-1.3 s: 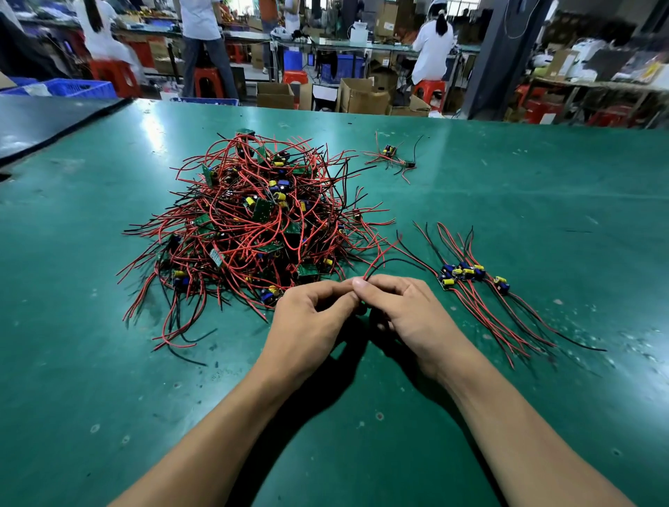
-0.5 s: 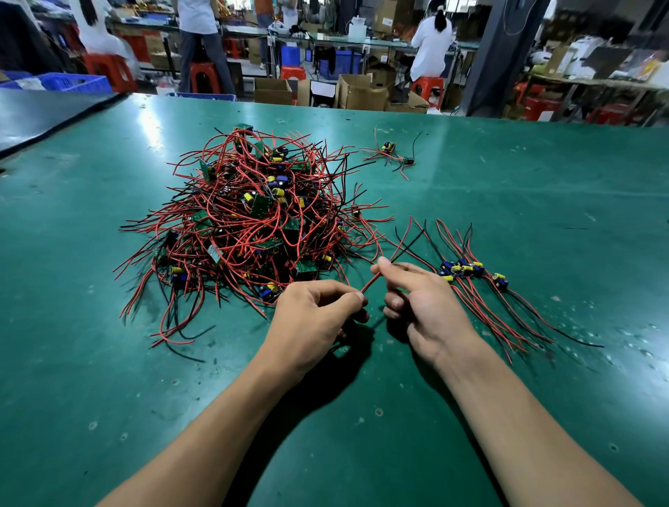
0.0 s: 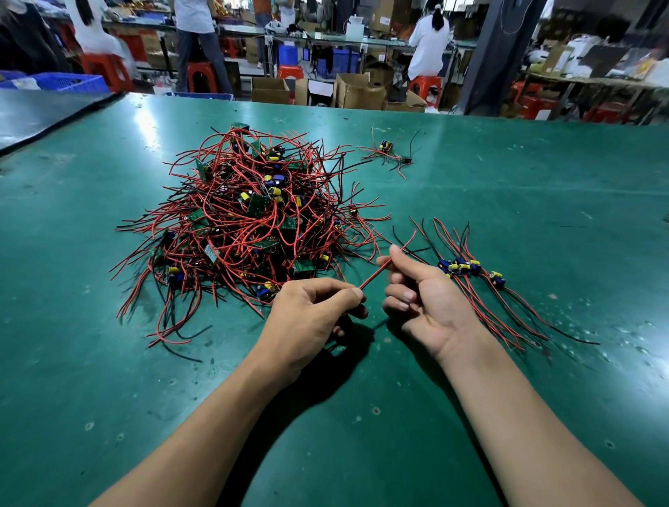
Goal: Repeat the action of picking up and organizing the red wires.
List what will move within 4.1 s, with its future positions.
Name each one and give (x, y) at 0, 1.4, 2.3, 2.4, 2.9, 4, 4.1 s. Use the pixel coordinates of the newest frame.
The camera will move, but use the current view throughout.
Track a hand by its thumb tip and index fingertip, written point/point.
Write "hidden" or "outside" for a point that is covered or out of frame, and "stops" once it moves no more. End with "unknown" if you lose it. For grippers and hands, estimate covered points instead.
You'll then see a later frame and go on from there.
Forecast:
left hand: (359, 295)/(366, 305) (354, 297)/(361, 307) (360, 301)/(368, 312) (361, 302)/(370, 315) (362, 297)/(369, 311) (334, 250)/(362, 279) (327, 245)/(361, 275)
right hand: (386, 248)/(380, 263) (404, 234)/(383, 255) (401, 244)/(407, 259) (407, 242)/(414, 256) (416, 240)/(412, 256) (410, 234)/(388, 253) (400, 238)/(384, 259)

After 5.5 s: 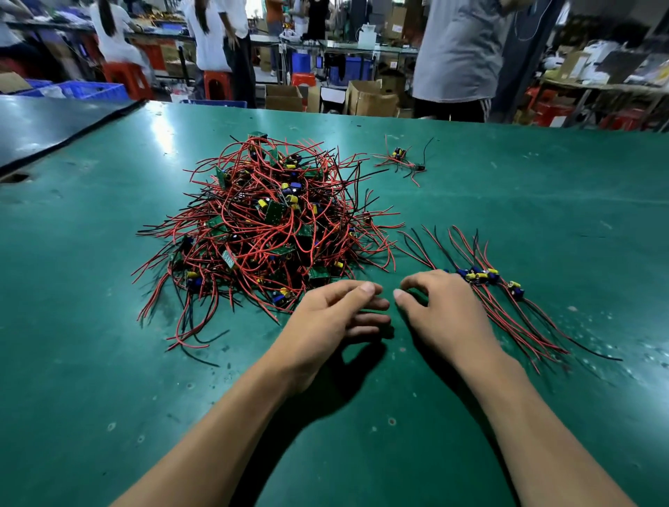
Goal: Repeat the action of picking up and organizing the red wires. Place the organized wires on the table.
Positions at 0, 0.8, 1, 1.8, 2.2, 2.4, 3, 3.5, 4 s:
small circuit board with red and black wires: (292, 187) (293, 194) (321, 211) (385, 291) (383, 294) (380, 300) (369, 307) (363, 318) (363, 328)
left hand: (365, 283)/(378, 291) (327, 270)/(334, 270) (364, 295)/(372, 296) (369, 279)/(385, 311) (377, 295)/(380, 303) (381, 306)/(375, 306) (367, 305)/(379, 306) (368, 300)/(377, 311) (376, 313)/(379, 328)
right hand: (399, 290)/(405, 287) (410, 287)/(418, 281) (402, 286)/(414, 273) (383, 261)/(352, 272) (379, 263)/(366, 275) (392, 261)/(380, 272) (379, 274)/(370, 284) (362, 289)/(351, 298) (400, 260)/(393, 275)

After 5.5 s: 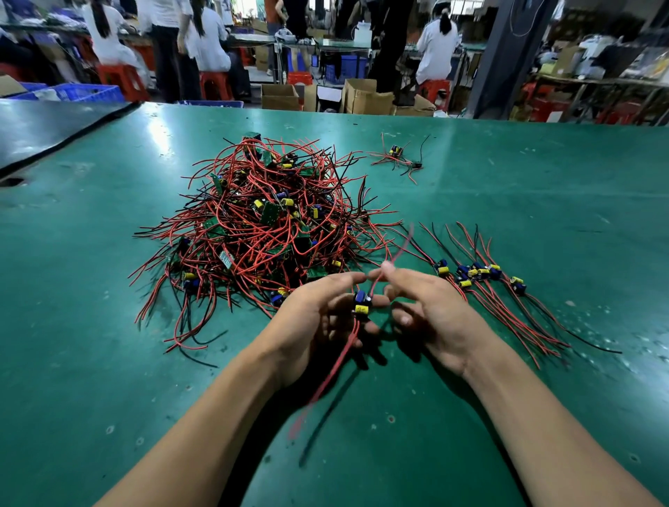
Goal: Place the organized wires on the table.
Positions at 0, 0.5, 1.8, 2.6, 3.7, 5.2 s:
small circuit board with red and black wires: (362, 304) (361, 286) (369, 325) (375, 347) (372, 311) (466, 280)
left hand: (351, 274)/(370, 278) (347, 262)/(373, 267) (370, 299)/(378, 317) (385, 324)/(389, 340) (346, 260)/(374, 271) (299, 259)/(297, 248)
right hand: (382, 267)/(367, 276) (373, 282)/(359, 275) (357, 288)/(360, 291) (390, 262)/(386, 277) (360, 286)/(379, 291) (369, 301)/(371, 299)

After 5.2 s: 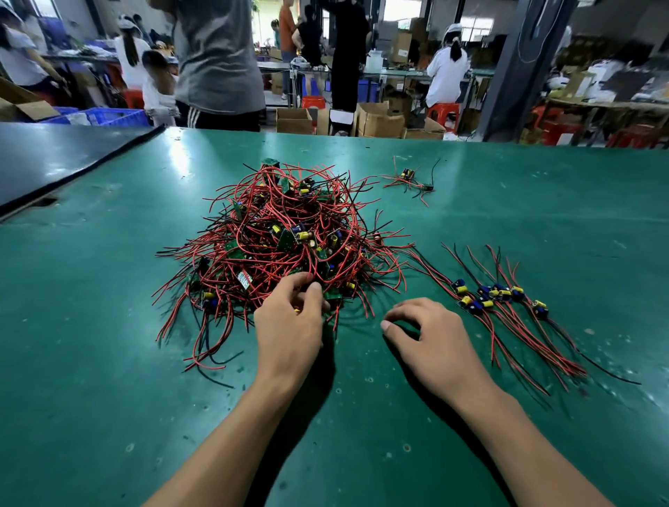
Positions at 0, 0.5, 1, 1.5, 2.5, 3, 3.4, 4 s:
small circuit board with red and black wires: (301, 234) (372, 269) (421, 318) (412, 307) (374, 361) (376, 350) (385, 350) (390, 344)
left hand: (315, 282)/(314, 270) (387, 323)/(400, 314) (406, 345)/(418, 348) (386, 307)/(399, 310) (398, 335)/(402, 331) (388, 330)/(385, 321) (391, 333)/(398, 333) (389, 326)/(391, 328)
right hand: (383, 324)/(385, 322) (390, 305)/(392, 281) (406, 288)/(387, 281) (420, 306)/(389, 278) (390, 298)/(375, 309) (389, 306)/(380, 313) (397, 297)/(382, 305) (389, 307)/(378, 312)

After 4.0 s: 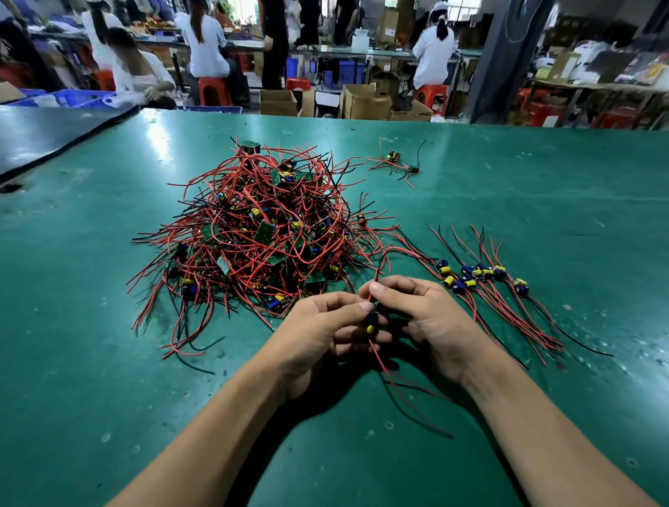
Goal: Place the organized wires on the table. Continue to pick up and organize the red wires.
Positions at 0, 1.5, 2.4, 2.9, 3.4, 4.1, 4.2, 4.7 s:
small circuit board with red and black wires: (371, 323) (358, 332) (356, 338) (356, 337) (352, 324) (357, 336) stops
left hand: (370, 306)/(372, 308) (368, 318)/(378, 323) (372, 324)/(381, 332) (371, 325)/(382, 333) (362, 306)/(376, 317) (373, 322)/(381, 337) stops
right hand: (369, 287)/(359, 292) (383, 269)/(387, 271) (411, 255)/(409, 272) (419, 254)/(420, 269) (355, 291)/(347, 297) (405, 258)/(415, 270) (412, 253)/(417, 269) (413, 259)/(423, 269)

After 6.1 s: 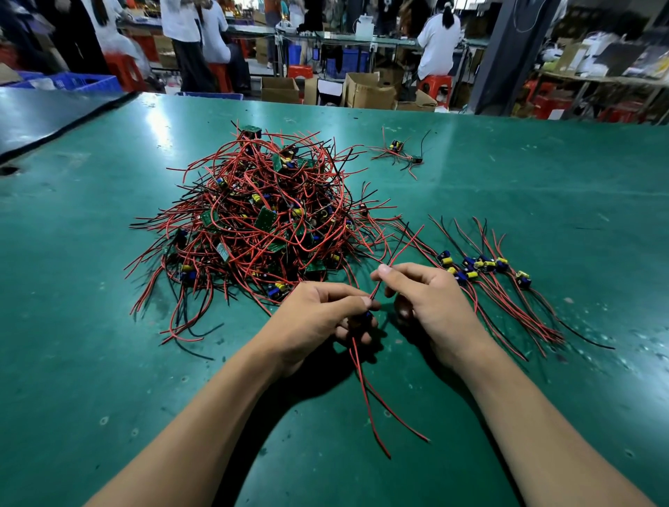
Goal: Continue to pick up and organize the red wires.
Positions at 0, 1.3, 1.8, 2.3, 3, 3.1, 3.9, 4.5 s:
small circuit board with red and black wires: (360, 319) (363, 314) (368, 269) (361, 259) (383, 262) (369, 288) (372, 319) (369, 323)
left hand: (368, 305)/(376, 310) (372, 290)/(382, 309) (360, 278)/(367, 251) (359, 270)/(354, 245) (357, 264)/(374, 263) (361, 260)/(381, 273) (370, 310)/(369, 306) (379, 312)/(376, 303)
right hand: (379, 266)/(372, 280) (436, 230)/(404, 251) (362, 293)/(361, 293) (379, 251)/(373, 281) (387, 257)/(375, 265) (373, 268)/(362, 275) (361, 284)/(361, 284) (373, 269)/(366, 280)

